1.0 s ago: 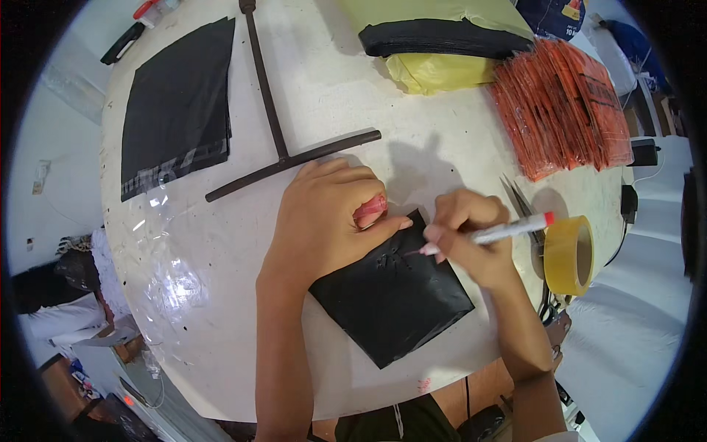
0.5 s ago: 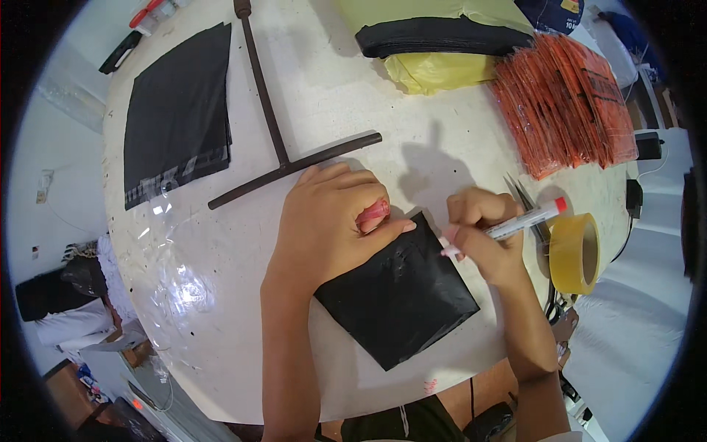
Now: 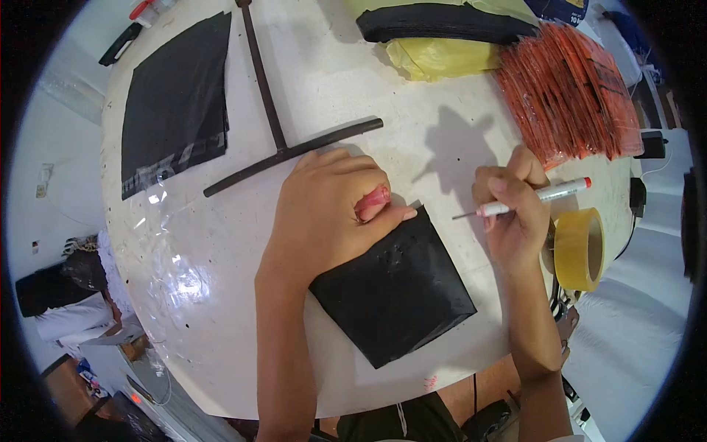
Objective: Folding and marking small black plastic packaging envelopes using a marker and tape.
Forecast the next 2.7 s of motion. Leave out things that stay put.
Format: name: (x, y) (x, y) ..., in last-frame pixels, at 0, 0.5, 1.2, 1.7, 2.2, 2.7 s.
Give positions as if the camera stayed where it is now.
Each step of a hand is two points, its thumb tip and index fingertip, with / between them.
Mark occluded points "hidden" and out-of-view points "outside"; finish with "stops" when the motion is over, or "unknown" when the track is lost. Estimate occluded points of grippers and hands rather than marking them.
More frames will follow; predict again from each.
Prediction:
white marker pen with red end: (532, 197) (506, 223) (535, 196) (509, 204) (512, 233) (490, 263)
red-stained marker cap: (372, 202) (372, 201) (386, 169) (386, 196) hidden hidden
left hand: (402, 215)/(363, 210) (405, 219)/(367, 210) (387, 170)/(374, 180) (400, 206)/(399, 187) (442, 236)/(429, 244) (448, 240)/(428, 266)
right hand: (492, 192)/(510, 202) (447, 222)/(475, 234) (496, 164)/(494, 161) (511, 170)/(457, 193) (481, 210)/(435, 202) (490, 251)/(429, 242)

